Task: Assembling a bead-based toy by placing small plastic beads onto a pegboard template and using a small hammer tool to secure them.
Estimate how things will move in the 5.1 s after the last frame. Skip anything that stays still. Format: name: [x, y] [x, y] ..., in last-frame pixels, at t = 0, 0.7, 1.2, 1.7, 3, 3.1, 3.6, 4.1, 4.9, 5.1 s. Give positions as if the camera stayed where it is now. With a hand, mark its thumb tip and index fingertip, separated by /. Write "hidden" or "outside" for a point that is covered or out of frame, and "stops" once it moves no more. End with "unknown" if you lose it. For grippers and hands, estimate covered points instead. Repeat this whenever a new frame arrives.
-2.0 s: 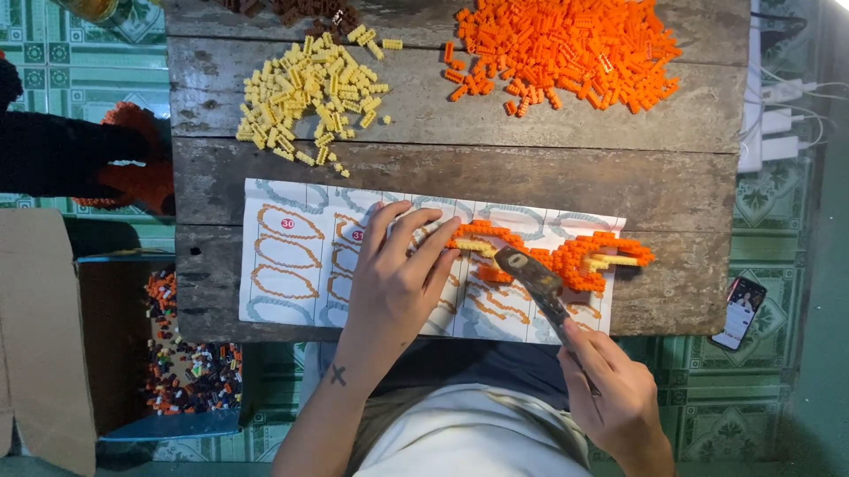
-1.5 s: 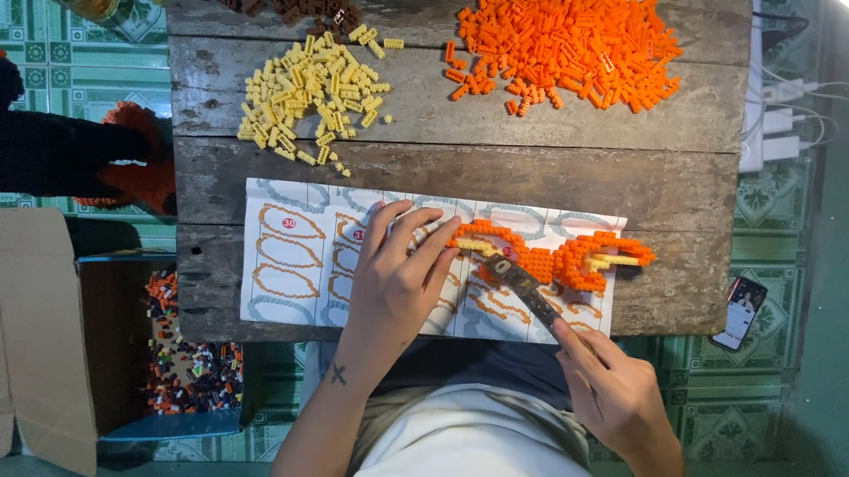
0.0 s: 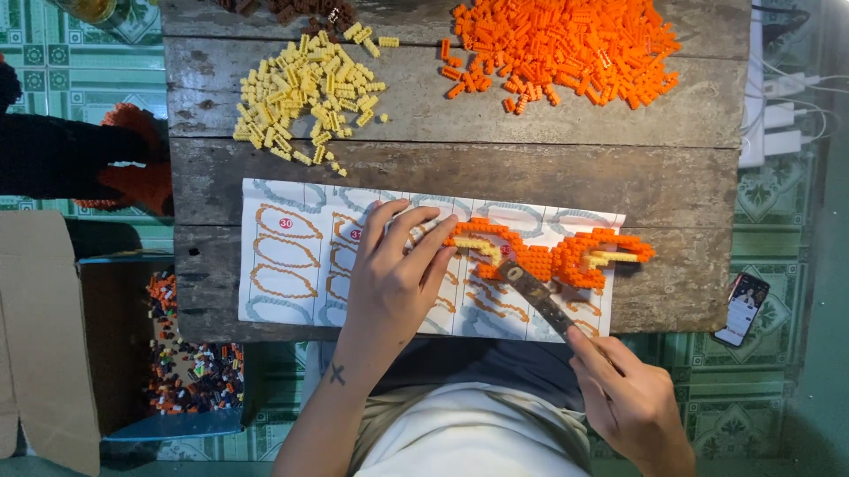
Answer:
small paint-speckled hammer: [557, 318] [588, 315] [587, 309] [574, 305] [684, 224] [685, 225] [698, 224] stops
left hand: [446, 245]/[452, 215] [447, 245]/[452, 217] [448, 246]/[452, 217] [448, 245]/[452, 218] [437, 245]/[441, 223] [437, 245]/[441, 223] [442, 249]/[447, 226] [485, 280]/[480, 241] [484, 289]/[467, 223] [461, 274]/[427, 197]
right hand: [582, 365]/[577, 332] [595, 360]/[603, 335] [595, 353]/[604, 325] [592, 352]/[595, 322] [677, 280]/[700, 225] [677, 278]/[699, 223] [595, 259]/[625, 222] [607, 264]/[603, 255] [577, 268]/[581, 259] [553, 297]/[566, 263]

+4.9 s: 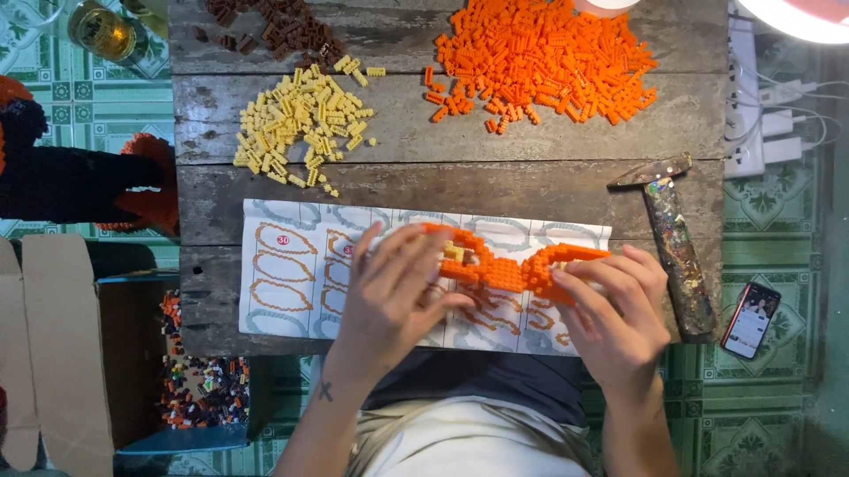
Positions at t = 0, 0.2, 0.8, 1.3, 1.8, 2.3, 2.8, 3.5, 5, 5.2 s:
orange and yellow double-loop brick assembly: [509, 272] [504, 275] [521, 284] [513, 282] [439, 33] outside outside stops
folded paper instruction sheet: [423, 278] [423, 278] [423, 278] [423, 278] [423, 278] [423, 278] [423, 278] [419, 267] [360, 251] [360, 251]
left hand: [469, 302]/[446, 239] [445, 288]/[409, 215] [424, 284]/[421, 264] [465, 317]/[477, 248] [392, 95]/[397, 25] outside [453, 128]/[453, 131] [485, 280]/[515, 228] [448, 121]/[449, 101] [450, 116]/[446, 105]
right hand: [555, 281]/[557, 272] [536, 309]/[546, 276] [562, 290]/[575, 279] [542, 304]/[564, 272] [535, 289]/[590, 230] [589, 273]/[573, 241] [592, 273]/[562, 252] [552, 260]/[531, 218] [514, 129]/[506, 117] [507, 128]/[508, 118]

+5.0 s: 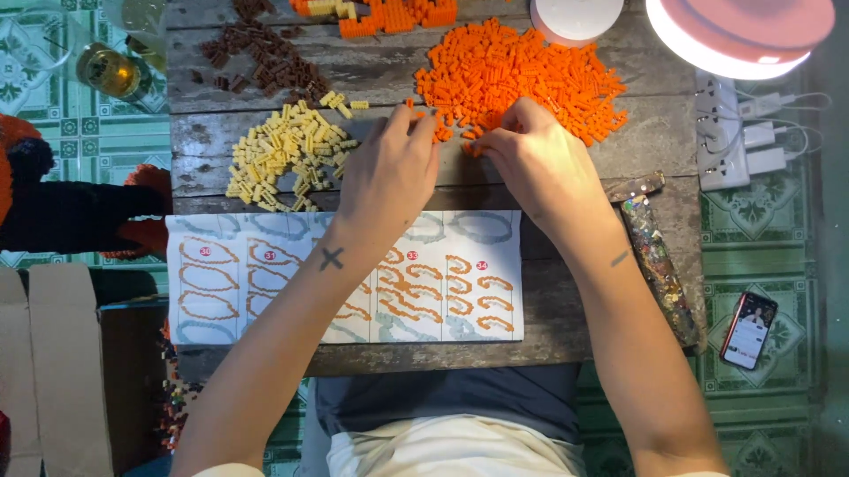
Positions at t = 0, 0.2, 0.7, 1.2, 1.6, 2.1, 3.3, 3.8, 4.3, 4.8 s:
left hand: [430, 148]/[430, 130] [432, 143]/[428, 133] [443, 143]/[443, 130] [473, 168]/[463, 156] [469, 163]/[470, 150] [464, 159]/[465, 142] [463, 157]/[464, 142] [461, 152]/[464, 133] [458, 155]/[464, 137] [455, 149]/[459, 133]
right hand: [494, 154]/[485, 143] [486, 152]/[486, 144] [485, 148]/[484, 144] [479, 153]/[483, 138] [470, 156]/[475, 142] [469, 154]/[473, 143] [468, 154]/[472, 143] [465, 153]/[470, 136] stops

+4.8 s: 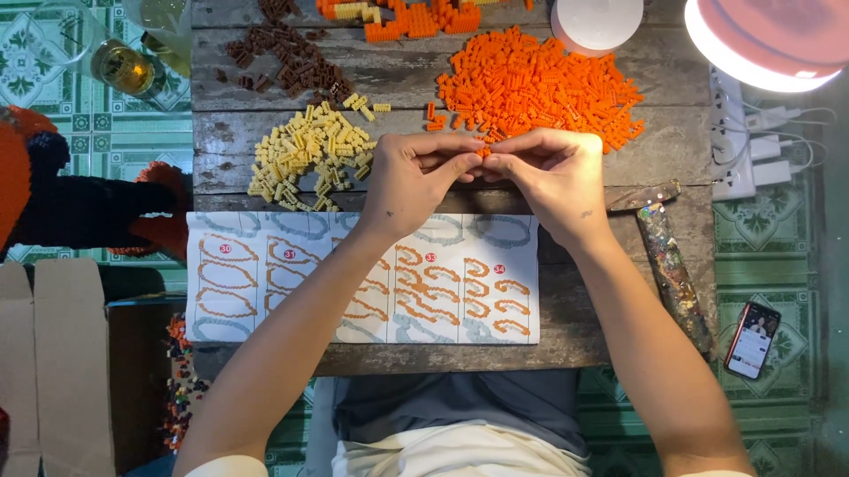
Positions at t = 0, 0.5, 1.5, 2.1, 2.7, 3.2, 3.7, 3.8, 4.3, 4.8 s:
small orange brick cluster: [484, 151] [487, 149] [472, 133] [483, 145] [473, 132] hidden hidden hidden [471, 144] [465, 205]
left hand: [477, 154]/[481, 138] [481, 152]/[486, 138] [475, 139]/[477, 127] [490, 153]/[491, 142] [474, 137]/[478, 135] [450, 119]/[456, 116] [449, 118]/[454, 116] [451, 120]/[457, 117] [481, 147]/[483, 139] [478, 195]/[470, 194]
right hand: [482, 156]/[489, 142] [485, 154]/[491, 139] [480, 139]/[487, 138] [495, 145]/[498, 147] [485, 139]/[482, 125] [487, 146]/[486, 142] [477, 147]/[463, 140] [478, 152]/[468, 148] [507, 222]/[498, 216] [504, 280]/[488, 268]

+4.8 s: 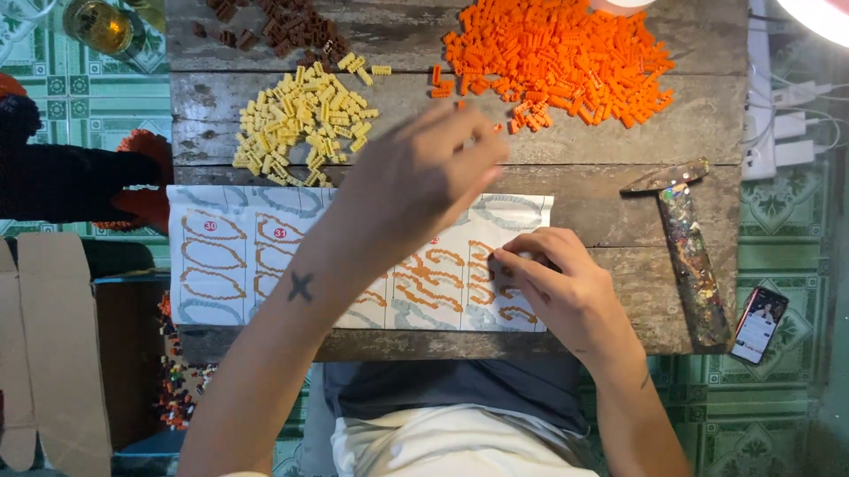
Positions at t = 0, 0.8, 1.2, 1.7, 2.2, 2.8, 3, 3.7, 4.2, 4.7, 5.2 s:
small orange brick cluster: [475, 184] [462, 276] [467, 277] [466, 278] [470, 281] [469, 280] [467, 287] stops
tiny orange brick: [513, 127] [513, 127] [513, 127] [513, 127] [513, 127] [503, 193] [499, 214] [488, 282] [467, 283] hidden hidden
left hand: [489, 173]/[481, 172] [463, 282]/[467, 261] [460, 279]/[467, 264] [458, 280]/[465, 266] [444, 284]/[461, 268] [443, 284]/[458, 276] [460, 285]/[458, 285] [462, 285]/[460, 283] [461, 285]/[460, 281] stops
right hand: [514, 266]/[497, 253] [503, 277]/[497, 276] [481, 285]/[477, 291] [482, 284]/[477, 292] [497, 186]/[497, 175] [507, 216]/[504, 220] [514, 281]/[507, 277] [503, 295]/[499, 290] [486, 293]/[481, 291] [483, 295]/[476, 295] [507, 166]/[498, 148]

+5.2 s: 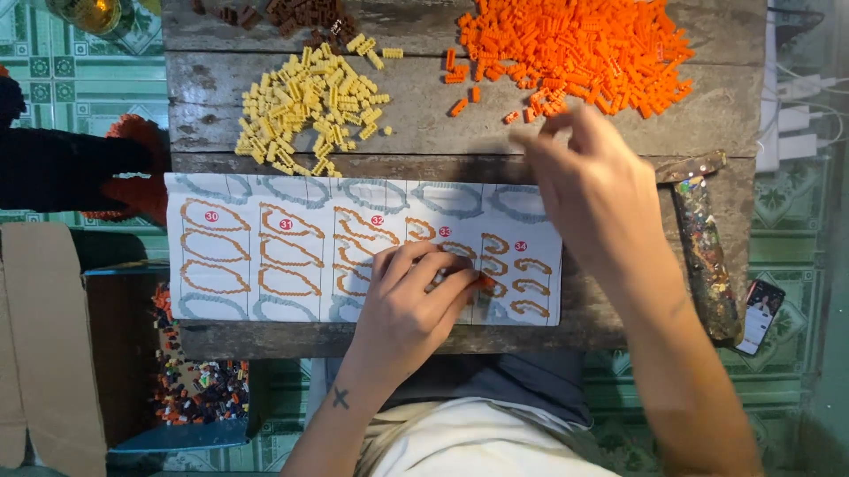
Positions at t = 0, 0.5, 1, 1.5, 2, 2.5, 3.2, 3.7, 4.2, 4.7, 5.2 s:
tiny orange brick: [511, 117] [515, 200] [519, 282] [504, 285] hidden hidden hidden hidden hidden hidden hidden
long orange brick: [459, 106] [459, 106] [459, 106] [459, 106] [459, 106] [459, 106] [459, 106] [460, 116] [514, 261] [495, 277] [493, 280]
right hand: [523, 157]/[514, 139] [525, 225]/[532, 224] [530, 294]/[526, 288] [513, 295]/[512, 293] [511, 291]/[507, 291] [511, 302]/[507, 292] [535, 170]/[531, 160] [462, 116]/[473, 107] [529, 277]/[517, 260] [512, 292]/[505, 281] [510, 291]/[501, 285]

